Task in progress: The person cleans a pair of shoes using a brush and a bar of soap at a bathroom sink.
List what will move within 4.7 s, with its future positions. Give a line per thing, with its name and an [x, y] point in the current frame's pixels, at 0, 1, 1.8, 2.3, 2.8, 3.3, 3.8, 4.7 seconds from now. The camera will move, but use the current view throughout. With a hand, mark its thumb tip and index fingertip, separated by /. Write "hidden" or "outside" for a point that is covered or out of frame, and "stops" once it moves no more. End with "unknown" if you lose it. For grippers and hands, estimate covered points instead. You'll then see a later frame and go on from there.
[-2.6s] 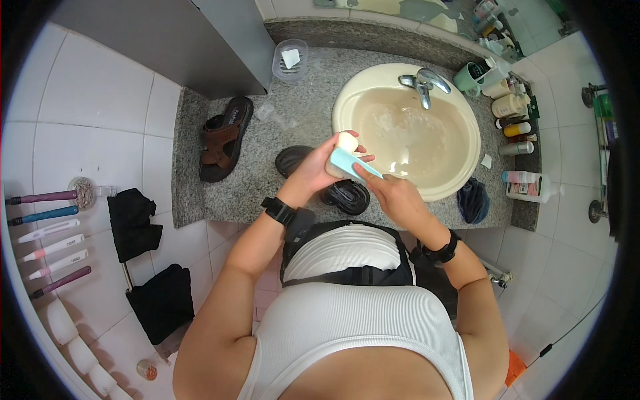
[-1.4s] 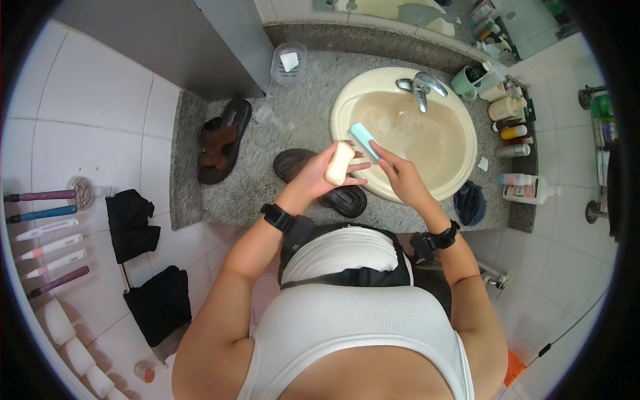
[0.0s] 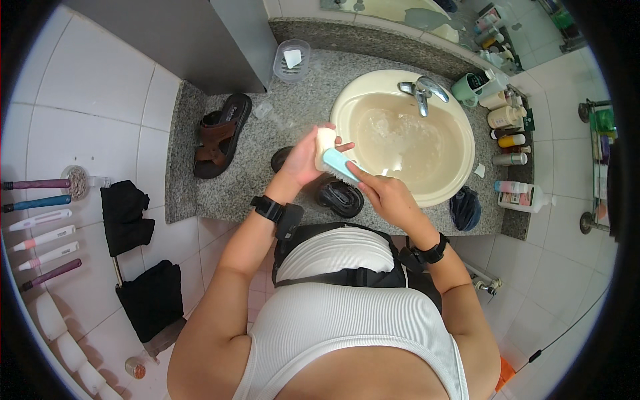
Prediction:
light blue scrub brush: [342, 165] [341, 171] [392, 157] [401, 165] [404, 153] [399, 148] [355, 201] [346, 194]
cream bar of soap: [324, 147] [336, 150] [295, 126] [289, 70] [290, 62] stops
left hand: [313, 124]/[335, 127] [329, 133]/[351, 138] [298, 115]/[306, 115] [294, 73]/[298, 71] [292, 187]/[301, 148] [299, 186]/[312, 149] [300, 189]/[307, 151] [302, 190]/[309, 151]
right hand: [361, 188]/[352, 163] [361, 192]/[350, 169] [403, 176]/[398, 159] [408, 183]/[406, 166] [407, 170]/[406, 159] [399, 158]/[405, 144] [374, 216]/[362, 199] [362, 212]/[352, 198]

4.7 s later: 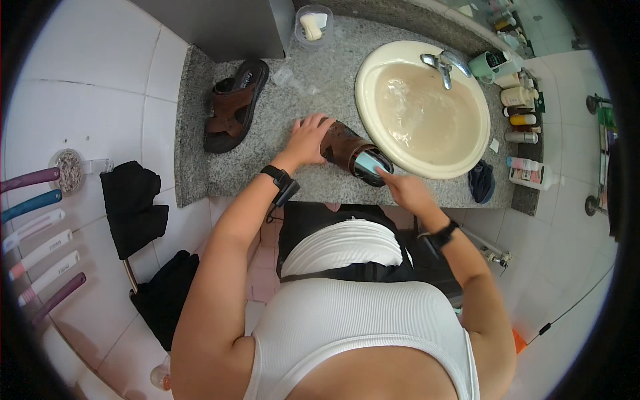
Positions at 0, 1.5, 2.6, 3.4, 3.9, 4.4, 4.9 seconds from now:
light blue scrub brush: [373, 165] [386, 181] [384, 175] hidden hidden hidden [364, 164]
left hand: [325, 162]/[333, 119] [320, 162]/[332, 122] [318, 162]/[330, 120] [318, 162]/[329, 120] [305, 146]/[299, 126] [303, 133]/[301, 133] [304, 134]/[302, 131]
right hand: [390, 184]/[379, 170] [406, 204]/[396, 189] [401, 200]/[393, 186] [357, 167]/[347, 156] [363, 166]/[353, 154] [365, 170]/[355, 159] [367, 175]/[357, 162]

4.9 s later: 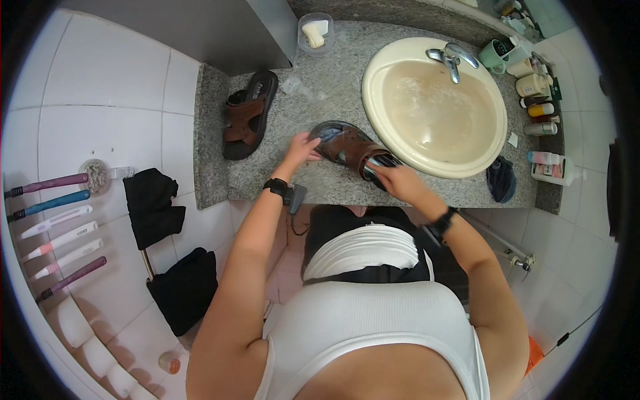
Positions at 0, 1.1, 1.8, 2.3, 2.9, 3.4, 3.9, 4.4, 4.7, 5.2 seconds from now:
light blue scrub brush: [376, 165] [377, 169] [376, 166] hidden hidden [415, 156] [373, 169] [367, 173] [364, 173] [362, 164]
brown sandal with black sole: [352, 149] [350, 151] [347, 150] [349, 149] [350, 148] [364, 157] [360, 150] stops
left hand: [318, 138]/[317, 136] [316, 138]/[314, 136] [315, 138]/[311, 137] [320, 139]/[317, 137] [319, 139]/[316, 135] [352, 147]/[333, 124] [363, 177]/[346, 136] unknown
right hand: [379, 176]/[368, 163] [389, 186]/[380, 172] [388, 181]/[378, 168] [369, 170]/[360, 157] [374, 173]/[361, 157] [427, 185]/[422, 165] [388, 191]/[380, 175] [382, 195]/[373, 178] [380, 196]/[369, 179] [380, 184]/[368, 169]

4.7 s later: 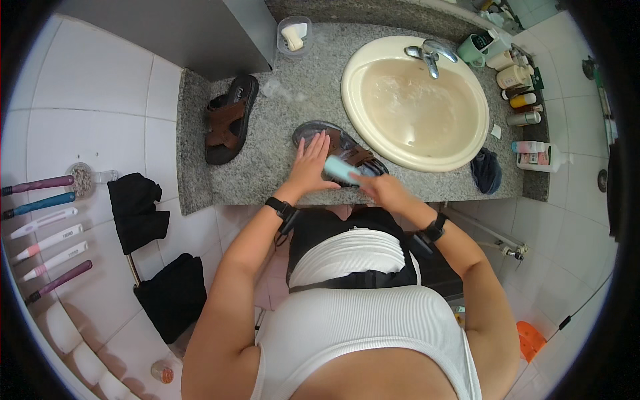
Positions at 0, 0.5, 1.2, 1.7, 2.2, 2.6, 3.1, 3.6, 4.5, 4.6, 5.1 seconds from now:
light blue scrub brush: [345, 171] [343, 162] [336, 146] [377, 141] [389, 144] [367, 160] [363, 147] [332, 147] [331, 141] [341, 133] [341, 155]
brown sandal with black sole: [340, 150] [338, 150] [338, 157] [342, 155] [345, 155] [331, 160] [317, 158] stops
left hand: [338, 187]/[327, 136] [329, 186]/[323, 139] [327, 183]/[322, 140] [334, 145]/[326, 146] [344, 166]/[337, 152] [311, 166]/[313, 147] [290, 162]/[285, 165] [308, 147]/[316, 147] [316, 153]/[323, 153] [315, 153]/[324, 148] [316, 156]/[326, 147]
right hand: [363, 193]/[350, 178] [362, 182]/[349, 167] [352, 165]/[341, 147] [389, 166]/[384, 144] [401, 172]/[399, 150] [389, 188]/[377, 160] [386, 178]/[379, 144] [356, 165]/[344, 142] [356, 160]/[334, 141] [366, 152]/[348, 132] [368, 169]/[347, 153]

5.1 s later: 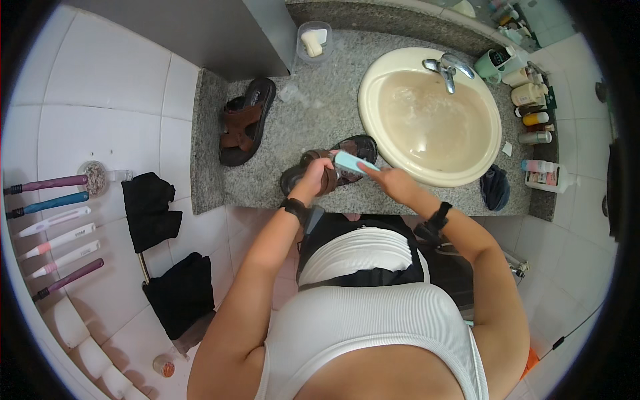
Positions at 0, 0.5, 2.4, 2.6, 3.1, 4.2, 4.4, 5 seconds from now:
light blue scrub brush: [355, 164] [372, 169] [373, 163] [373, 164] [370, 165] [406, 164] [391, 169] [391, 177]
left hand: [330, 164]/[340, 154] [332, 162]/[342, 152] [316, 153]/[323, 154] [316, 153]/[323, 155] [315, 152]/[320, 153] [304, 170]/[290, 158] [301, 178]/[283, 177] [333, 199]/[324, 197]
right hand: [381, 180]/[361, 163] [392, 180]/[378, 164] [396, 172]/[377, 156] [394, 175]/[375, 158] [388, 179]/[369, 163] [415, 185]/[411, 166] [407, 187]/[401, 169] [408, 193]/[405, 172]

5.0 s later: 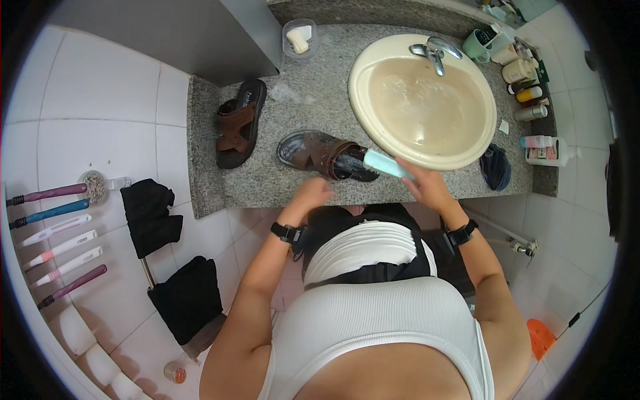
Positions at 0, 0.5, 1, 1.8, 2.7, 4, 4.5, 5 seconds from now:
light blue scrub brush: [387, 165] [381, 171] [365, 156] [378, 160] [360, 150] [385, 157] [385, 168] [398, 162]
left hand: [332, 194]/[323, 192] [298, 179]/[293, 136] [310, 175]/[298, 134] unknown
right hand: [406, 179]/[400, 158] [403, 181]/[394, 161] [397, 167]/[393, 157] [408, 165]/[403, 159] [379, 158]/[372, 150] [414, 164]/[409, 158] [416, 170]/[411, 167] [429, 165]/[424, 166]

